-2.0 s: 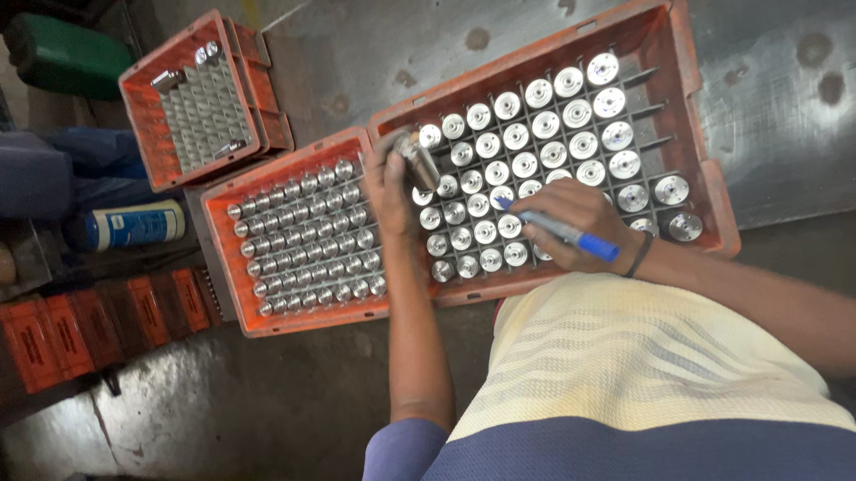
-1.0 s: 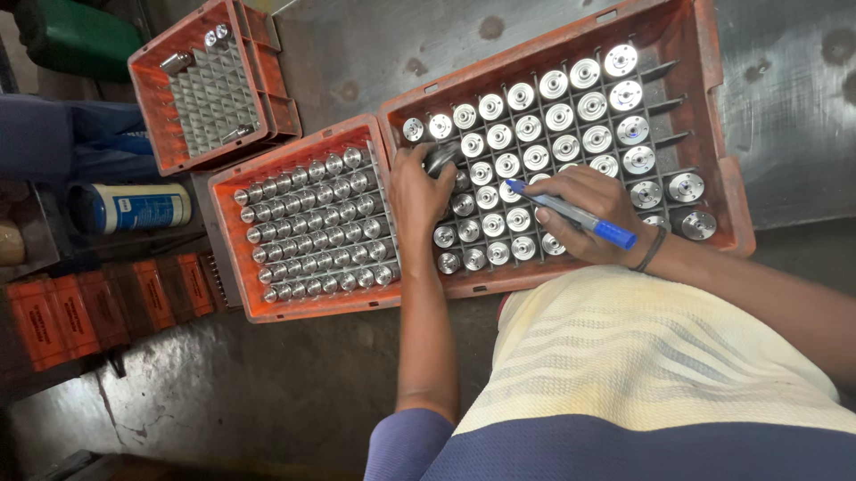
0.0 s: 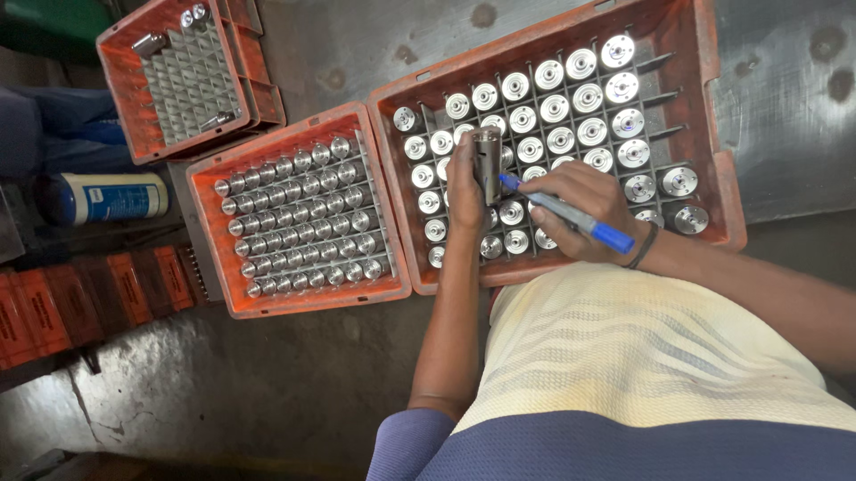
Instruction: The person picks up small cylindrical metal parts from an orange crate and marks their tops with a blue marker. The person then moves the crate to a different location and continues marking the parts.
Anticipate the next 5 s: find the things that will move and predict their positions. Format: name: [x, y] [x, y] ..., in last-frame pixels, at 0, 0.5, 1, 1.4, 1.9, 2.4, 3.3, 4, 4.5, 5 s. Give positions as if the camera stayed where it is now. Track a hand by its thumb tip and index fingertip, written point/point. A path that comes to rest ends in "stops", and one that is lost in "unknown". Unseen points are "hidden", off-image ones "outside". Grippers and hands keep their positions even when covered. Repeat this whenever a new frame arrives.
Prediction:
blue marker: [568, 214] [563, 212] [570, 206] [547, 217] [557, 216] [575, 204] [804, 206] [721, 275] [773, 234] [775, 222]
cylindrical metal part: [488, 163] [421, 123] [438, 111] stops
cylindrical metal part: [404, 119] [402, 119] [401, 119] [470, 162] [480, 173] [404, 121] stops
cylindrical metal part: [633, 152] [633, 152] [633, 152] [633, 152] [633, 152] [633, 152] [633, 152] [633, 152] [633, 152] [610, 153]
left hand: [464, 141]/[490, 138] [438, 128]/[402, 104] [408, 131]/[381, 106] [453, 139]/[469, 139] [467, 152]/[475, 142] [412, 130]/[397, 112] [619, 206]/[592, 185] [610, 173]/[599, 163] [628, 193]/[607, 167] [606, 159]/[576, 133]
right hand: [534, 210]/[527, 190] [529, 210]/[522, 192] [539, 203]/[532, 183] [517, 215]/[507, 197] [524, 215]/[518, 197] [540, 200]/[532, 181] [756, 191]/[743, 172] [676, 269]/[670, 252] [725, 223]/[714, 204] [724, 210]/[716, 191]

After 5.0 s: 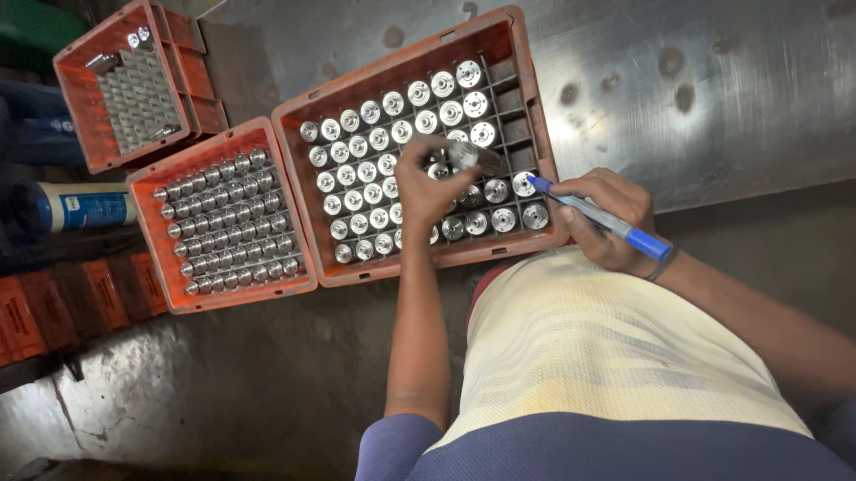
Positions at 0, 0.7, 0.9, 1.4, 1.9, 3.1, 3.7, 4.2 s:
blue marker: [599, 216] [579, 221] [583, 220] [592, 209] [565, 229] [554, 223] [565, 205] [570, 193]
cylindrical metal part: [475, 159] [495, 176] [484, 158] stops
cylindrical metal part: [481, 134] [481, 134] [481, 134] [468, 133] [501, 158] [483, 132] stops
cylindrical metal part: [475, 104] [475, 104] [475, 104] [475, 104] [475, 104] [464, 117] [498, 147] hidden
left hand: [483, 164]/[462, 142] [491, 151]/[495, 141] [498, 158]/[477, 153] [479, 143]/[457, 124] [477, 132]/[501, 139] [443, 92]/[468, 93] [489, 125]/[496, 123] [483, 89]/[448, 70]
right hand: [559, 207]/[557, 190] [542, 212]/[538, 197] [545, 212]/[541, 197] [553, 201]/[551, 185] [533, 223]/[529, 211] [525, 217]/[522, 200] [533, 198]/[527, 183] [536, 187]/[535, 169]

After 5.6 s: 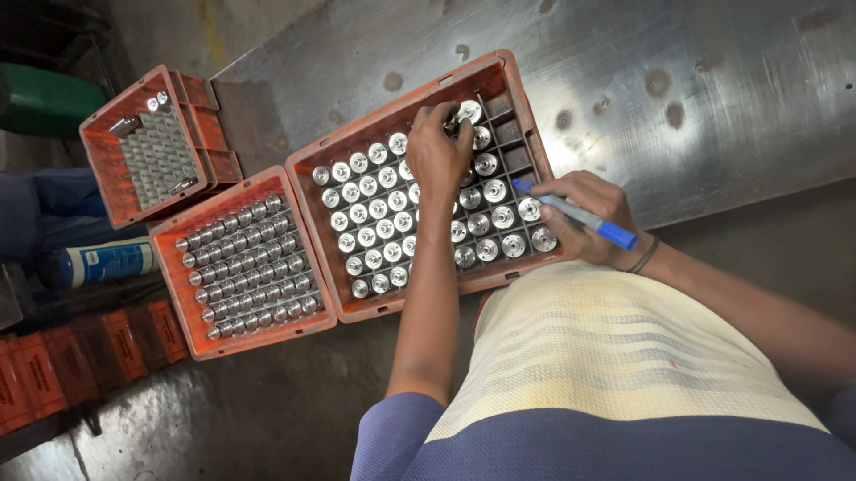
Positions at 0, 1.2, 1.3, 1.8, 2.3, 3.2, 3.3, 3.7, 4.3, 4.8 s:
blue marker: [575, 214] [578, 242] [565, 262] [622, 225] [616, 220] [593, 241] [589, 259] [636, 229] [628, 229] [636, 224]
cylindrical metal part: [512, 244] [500, 202] [500, 202] [508, 245] [518, 257] stops
cylindrical metal part: [530, 208] [530, 208] [530, 208] [530, 208] [533, 210] [514, 194] [518, 197] [524, 206] [521, 200] [531, 208]
left hand: [466, 120]/[451, 106] [484, 173]/[501, 173] [498, 178]/[496, 173] [526, 260]/[513, 239] [542, 226]/[517, 204] [508, 170]/[513, 162] [518, 174]/[519, 167] [529, 225]/[523, 202] [531, 213]/[521, 173] [548, 245]/[521, 239]
right hand: [539, 208]/[537, 193] [541, 236]/[537, 225] [535, 259]/[529, 246] [585, 213]/[583, 200] [581, 213]/[578, 200] [558, 232]/[554, 221] [558, 252]/[554, 240] [599, 219]/[594, 205] [592, 219]/[589, 203] [599, 214]/[598, 198]

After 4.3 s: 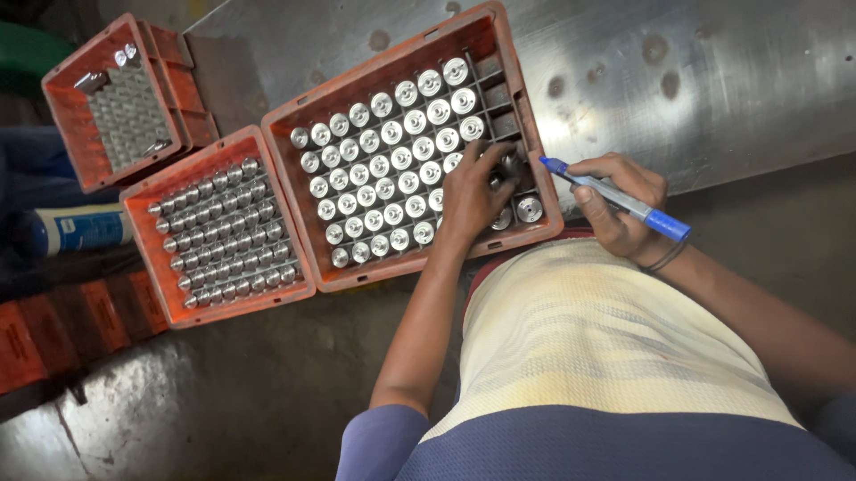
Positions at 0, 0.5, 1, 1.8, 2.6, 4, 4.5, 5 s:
blue marker: [615, 198] [624, 193] [581, 215] [640, 205] [526, 216] hidden hidden hidden
orange crate of metal parts: [218, 230] [218, 230] [218, 230] [218, 230] [218, 230] [250, 223] [243, 270] [254, 281]
cylindrical metal part: [528, 208] [527, 204] [498, 168] [520, 211] hidden hidden hidden hidden
left hand: [518, 182]/[509, 140] [535, 217]/[507, 209] [478, 146]/[496, 145] [525, 220]/[517, 192] [489, 281]/[477, 264] [214, 227]/[238, 211] [244, 302]/[255, 288] [194, 296]/[205, 297]
right hand: [579, 186]/[577, 170] [587, 182]/[586, 165] [543, 210]/[541, 198] [604, 190]/[600, 173] [498, 219]/[494, 205] unknown

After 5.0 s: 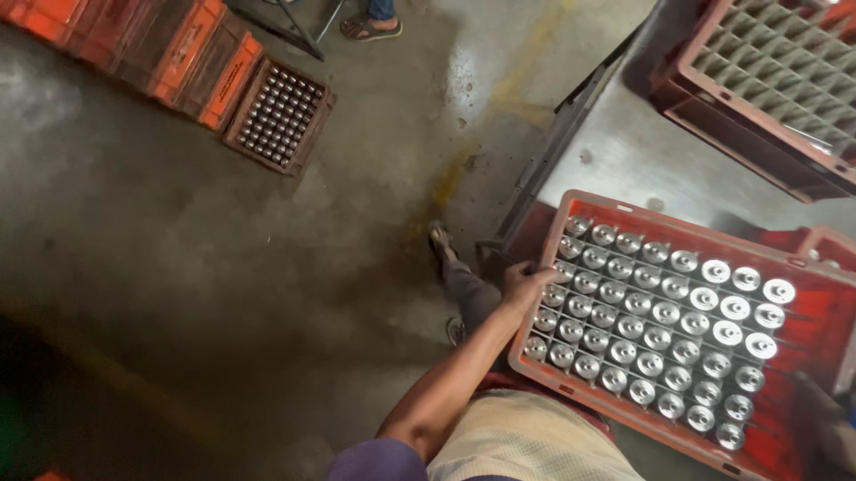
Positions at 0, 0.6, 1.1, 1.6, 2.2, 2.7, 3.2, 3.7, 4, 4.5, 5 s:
blue marker: hidden [637, 258] [444, 194] [330, 104] [293, 105] [424, 195] [536, 308] [723, 387] outside outside [791, 399]
orange crate of metal parts: [689, 341] [510, 220] [370, 202] [295, 135] [271, 105] stops
left hand: [569, 265]/[558, 268] [416, 188]/[416, 193] [307, 184]/[319, 194] [238, 136]/[252, 155] [240, 150]/[252, 154] [354, 189]/[358, 195] [441, 147]/[442, 147] [570, 276]/[571, 273] [756, 351]/[763, 348] [783, 370]/[771, 357] outside/[849, 344]
right hand: [816, 378]/[834, 387] [602, 242]/[624, 255] [421, 194]/[434, 187] [316, 104]/[317, 94] [271, 103]/[272, 99] [400, 196]/[397, 184] [522, 288]/[531, 284] [712, 376]/[732, 373] outside outside [751, 385]/[789, 388]

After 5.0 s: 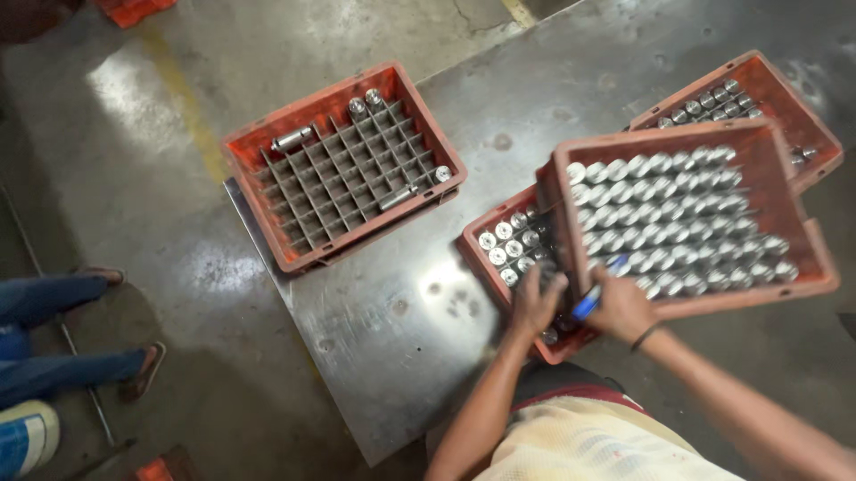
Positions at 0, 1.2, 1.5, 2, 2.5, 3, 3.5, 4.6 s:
blue marker: [599, 287] [574, 310] [503, 338] [408, 381] [323, 420] [252, 453] outside outside
orange crate of metal parts: [685, 220] [451, 392] [393, 409] [386, 366] [374, 387] outside outside outside
left hand: [574, 267]/[561, 255] [362, 401]/[364, 389] [316, 411]/[311, 406] [324, 389]/[317, 382] [321, 417]/[319, 405] outside outside outside
right hand: [578, 309]/[592, 280] [542, 321]/[555, 293] [471, 345]/[484, 320] [455, 316]/[463, 293] [430, 339]/[436, 319] [239, 458]/[232, 432] outside outside

